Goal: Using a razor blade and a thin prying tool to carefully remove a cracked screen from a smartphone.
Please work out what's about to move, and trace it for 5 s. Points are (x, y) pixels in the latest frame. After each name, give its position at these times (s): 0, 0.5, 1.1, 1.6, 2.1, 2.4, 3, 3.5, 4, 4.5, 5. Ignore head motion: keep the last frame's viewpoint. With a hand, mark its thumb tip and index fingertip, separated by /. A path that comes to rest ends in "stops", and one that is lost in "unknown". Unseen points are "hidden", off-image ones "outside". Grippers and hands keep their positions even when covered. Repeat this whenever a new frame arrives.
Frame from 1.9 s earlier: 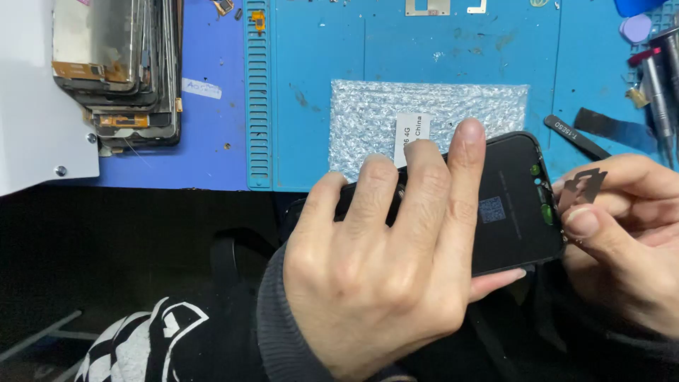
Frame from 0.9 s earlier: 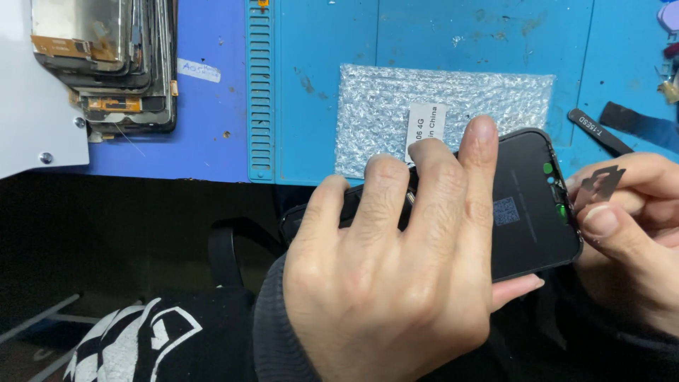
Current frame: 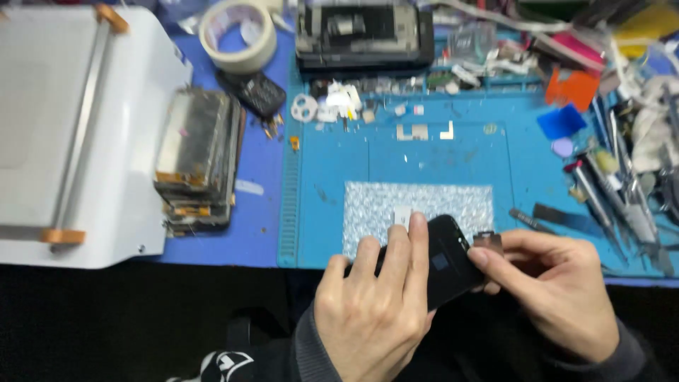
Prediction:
cracked black smartphone screen: (412, 270) (431, 261) (370, 228) (380, 222) (387, 213) (390, 213) (385, 212) (387, 208) (398, 211) (403, 214) (400, 226)
double-edged metal razor blade: (487, 244) (515, 225) (527, 217) (502, 217) (474, 222) (473, 223) (468, 224) stops
left hand: (427, 307)/(416, 215) (436, 307)/(403, 208) (310, 217)/(424, 210) (306, 214)/(423, 218) (320, 208)/(421, 216) (322, 211)/(424, 218) (319, 206)/(421, 214) (320, 202)/(421, 210) (336, 208)/(427, 220) (336, 211)/(430, 220) (344, 216)/(441, 213)
right hand: (482, 258)/(477, 250) (506, 240)/(503, 231) (524, 228)/(520, 213) (510, 224)/(507, 207) (483, 232)/(481, 211) (477, 235)/(476, 209) (477, 231)/(478, 208) (480, 223)/(481, 209) (482, 223)/(481, 209) (481, 219)/(481, 205) (482, 224)/(484, 203)

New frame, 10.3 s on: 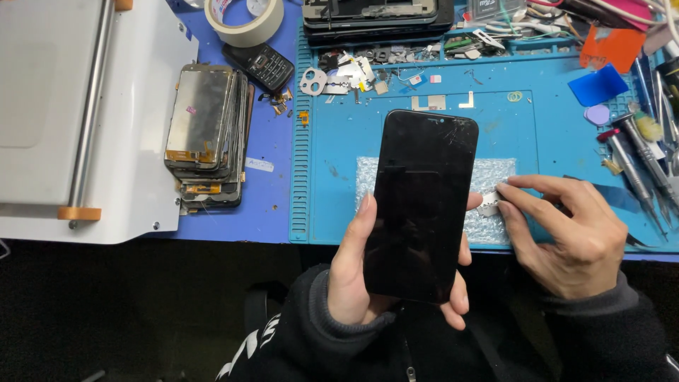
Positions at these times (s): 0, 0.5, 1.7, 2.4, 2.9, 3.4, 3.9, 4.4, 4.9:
cracked black smartphone screen: (420, 207) (419, 208) (416, 216) (413, 213) (417, 213) (416, 213) (452, 215) (453, 226) (447, 226)
left hand: (361, 191)/(459, 206) (361, 189)/(460, 208) (361, 196)/(469, 201) (355, 192)/(462, 205) (362, 194)/(458, 212) (364, 196)/(457, 211) (459, 260)/(407, 172) (465, 251)/(417, 183) (458, 253)/(400, 185)
right hand: (505, 201)/(505, 183) (506, 201)/(503, 184) (505, 208)/(506, 188) (504, 204)/(504, 186) (505, 205)/(506, 187) (506, 206)/(505, 189) (545, 207)/(553, 192) (541, 221)/(538, 202) (538, 209)/(534, 197)

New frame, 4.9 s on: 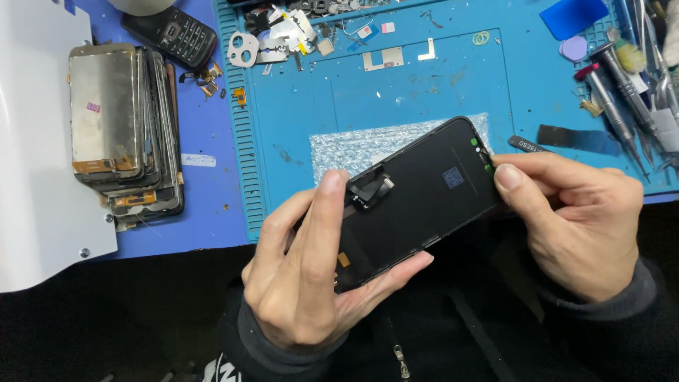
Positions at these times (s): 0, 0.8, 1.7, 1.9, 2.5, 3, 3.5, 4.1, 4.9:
cracked black smartphone screen: (403, 207) (410, 200) (452, 211) (459, 234) (466, 253) (462, 255) (421, 172) (396, 187) (401, 190)
left hand: (416, 241)/(328, 182) (416, 248)/(284, 227) (487, 339)/(382, 268) (407, 279)/(389, 196) (409, 246)/(415, 229) (406, 245)/(411, 212) (366, 219)/(335, 169) (314, 226)/(307, 153) (329, 249)/(306, 154)
right hand: (505, 171)/(501, 155) (514, 165)/(509, 156) (520, 154)/(518, 128) (524, 172)/(515, 146) (526, 177)/(515, 154) (532, 180)/(514, 156) (494, 224)/(499, 187) (483, 206)/(448, 183) (479, 210)/(464, 184)

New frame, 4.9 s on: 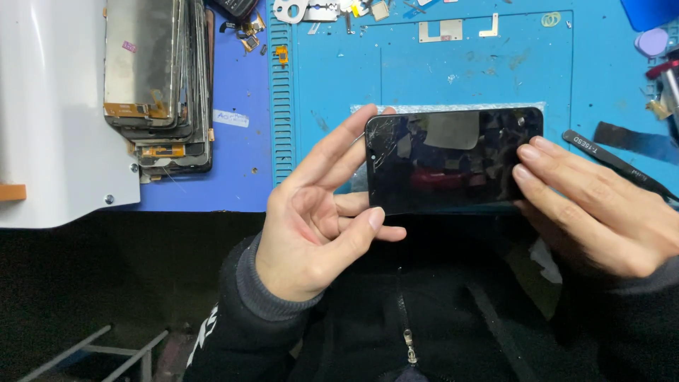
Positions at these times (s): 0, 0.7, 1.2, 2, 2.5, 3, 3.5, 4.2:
cracked black smartphone screen: (454, 161) (460, 160) (464, 167) (471, 158) (495, 153) (425, 166) (362, 135) (397, 86)
double-edged metal razor blade: (522, 152) (522, 152) (522, 152) (522, 152) (522, 152) (522, 152) (522, 152) (539, 138)
left hand: (373, 214)/(358, 109) (382, 225)/(365, 109) (392, 224)/(362, 110) (401, 230)/(361, 105) (387, 223)/(378, 134) (405, 245)/(393, 95) (264, 142)/(371, 70) (295, 125)/(386, 35)
right hand: (529, 193)/(521, 163) (533, 182)/(530, 157) (559, 201)/(549, 175) (558, 186)/(576, 169) (599, 150)/(615, 124) (487, 239)/(494, 236) (553, 160)/(565, 124) (541, 165)/(532, 137)

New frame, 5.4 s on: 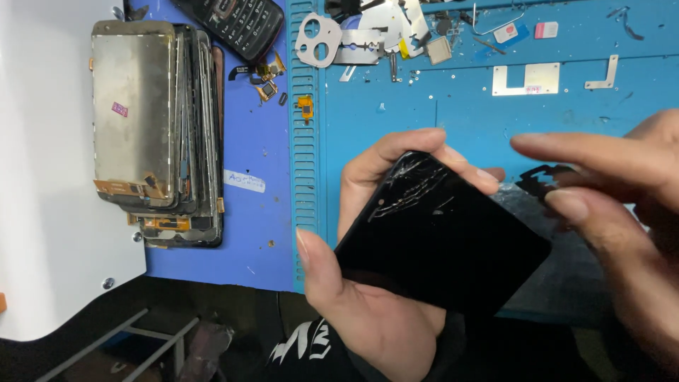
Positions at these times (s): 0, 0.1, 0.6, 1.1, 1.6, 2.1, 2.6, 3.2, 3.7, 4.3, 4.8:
cracked black smartphone screen: (443, 238) (443, 234) (450, 230) (452, 223) (452, 228) (461, 236) (481, 251) (454, 246) (470, 228) (470, 254) (475, 248)
double-edged metal razor blade: (547, 184) (535, 198) (528, 213) (523, 208) (519, 215) (527, 209) (569, 209) (542, 224) (625, 241) (549, 216) (537, 219)
left hand: (288, 228)/(423, 162) (292, 227)/(425, 161) (309, 213)/(422, 160) (316, 204)/(424, 157) (319, 211)/(433, 164) (331, 199)/(451, 147) (355, 228)/(467, 168) (298, 235)/(423, 169) (316, 220)/(440, 159) (327, 235)/(448, 176) (325, 228)/(455, 171)
right hand: (558, 196)/(540, 143) (553, 213)/(529, 183) (547, 223)/(536, 201) (538, 218)/(529, 197) (528, 219)/(531, 199) (540, 221)/(546, 204) (532, 204)/(543, 190) (521, 222)/(528, 204) (626, 257)/(599, 218) (555, 206)/(545, 196) (555, 233)/(547, 198)

